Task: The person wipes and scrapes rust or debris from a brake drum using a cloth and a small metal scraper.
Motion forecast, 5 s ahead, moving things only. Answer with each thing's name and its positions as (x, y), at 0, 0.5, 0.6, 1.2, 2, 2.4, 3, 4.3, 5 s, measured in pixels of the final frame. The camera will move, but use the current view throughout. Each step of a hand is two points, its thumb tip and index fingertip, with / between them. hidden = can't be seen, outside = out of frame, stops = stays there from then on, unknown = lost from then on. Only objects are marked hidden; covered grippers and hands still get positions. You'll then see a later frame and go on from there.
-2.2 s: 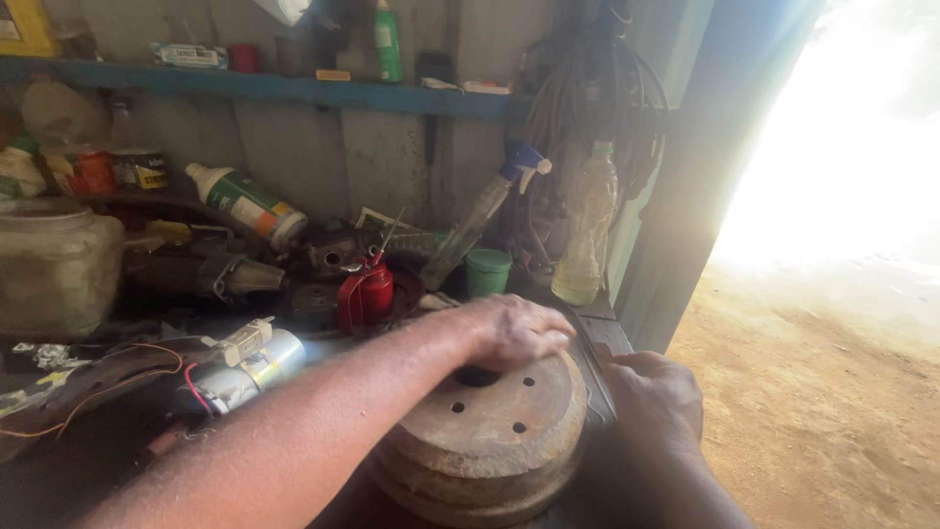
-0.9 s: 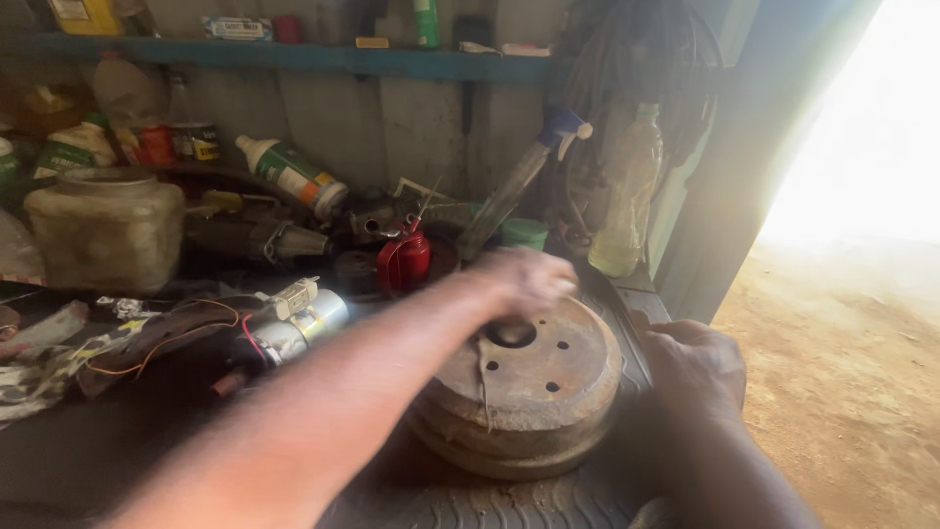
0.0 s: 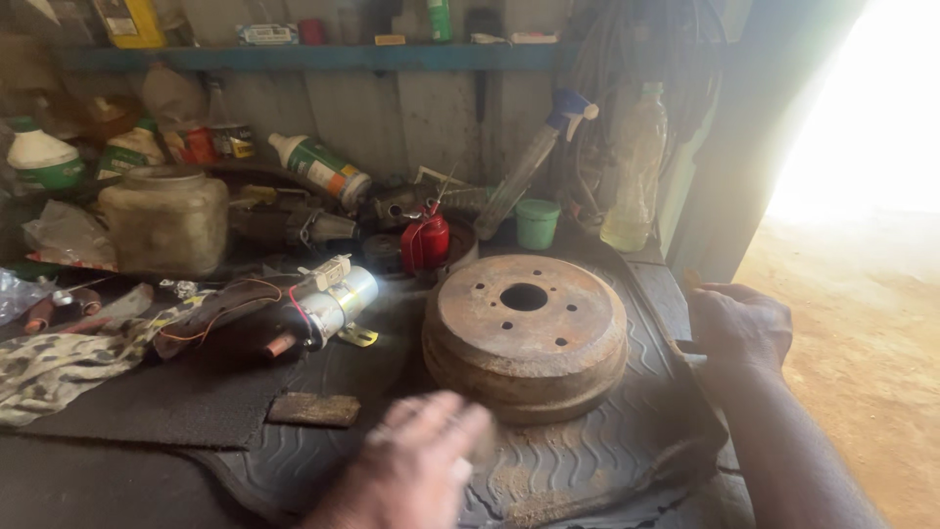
small metal scraper: (692, 284) (738, 286) (739, 297) (729, 294) (701, 263) hidden hidden (603, 304) (599, 300)
dirty brown wiping cloth: (479, 445) (632, 337) (570, 349) (607, 415) (464, 395) (400, 356) (414, 351) stops
left hand: (457, 458)/(470, 410) (637, 386)/(682, 346) (544, 337)/(578, 288) (679, 477)/(667, 451) (468, 450)/(453, 443) (441, 281)/(419, 296) (439, 277)/(434, 282) stops
right hand: (698, 299)/(696, 289) (743, 287)/(744, 285) (748, 291)/(749, 286) (736, 292)/(739, 296) (706, 263)/(703, 267) (650, 281)/(640, 274) (656, 305)/(638, 286) (616, 306)/(620, 298) (614, 288)/(612, 288)

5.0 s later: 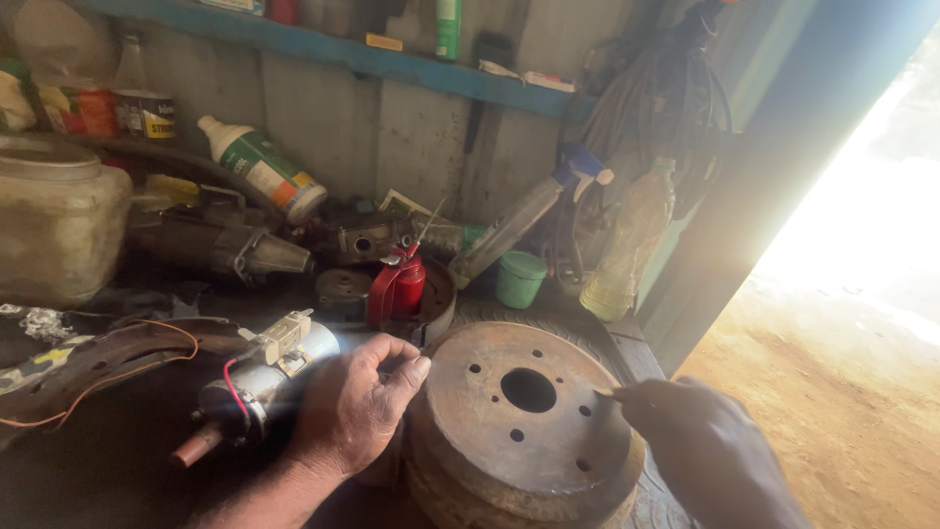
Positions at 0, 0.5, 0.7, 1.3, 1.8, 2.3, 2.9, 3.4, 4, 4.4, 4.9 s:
small metal scraper: (607, 403) (593, 381) (607, 397) (599, 395) (614, 392) (604, 392) (582, 366) (584, 366) (551, 348) (524, 350) (503, 339)
right hand: (629, 395)/(620, 389) (623, 389)/(612, 381) (623, 399)/(614, 388) (624, 397)/(613, 386) (651, 407)/(632, 394) (628, 397)/(614, 388) (606, 370)/(597, 366) (605, 373)/(595, 363) (574, 354)/(571, 346) (546, 345)/(541, 346) (522, 344)/(519, 337)

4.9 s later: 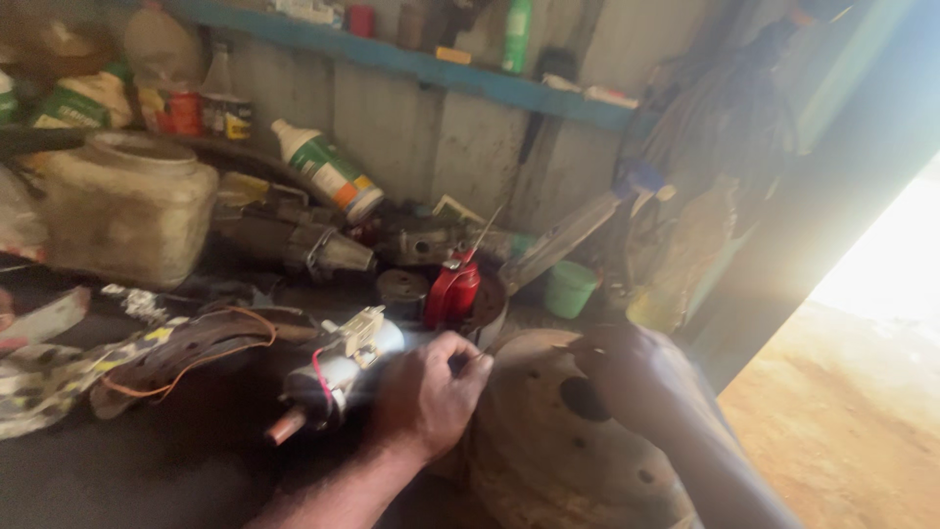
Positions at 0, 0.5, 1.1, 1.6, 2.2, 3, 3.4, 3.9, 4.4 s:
small metal scraper: (566, 353) (555, 349) (545, 346) (547, 346) (568, 348) (570, 353) (547, 346) (537, 375) (525, 410)
dirty brown wiping cloth: (449, 458) (455, 457) (448, 462) (457, 458) (448, 457) (449, 456) (449, 457) (447, 441) (451, 436)
left hand: (489, 360)/(473, 362) (491, 362)/(474, 366) (490, 359)/(474, 360) (494, 361)/(477, 361) (489, 356)/(475, 361) (481, 354)/(472, 361) (468, 358)/(472, 359) (468, 371)/(478, 358) (470, 362)/(477, 349)
right hand: (586, 360)/(581, 352) (572, 358)/(570, 355) (572, 360)/(566, 351) (568, 362)/(561, 352) (585, 353)/(580, 356) (590, 367)/(586, 367) (574, 371)/(569, 361) (545, 393)/(539, 376) (563, 432)/(539, 411)

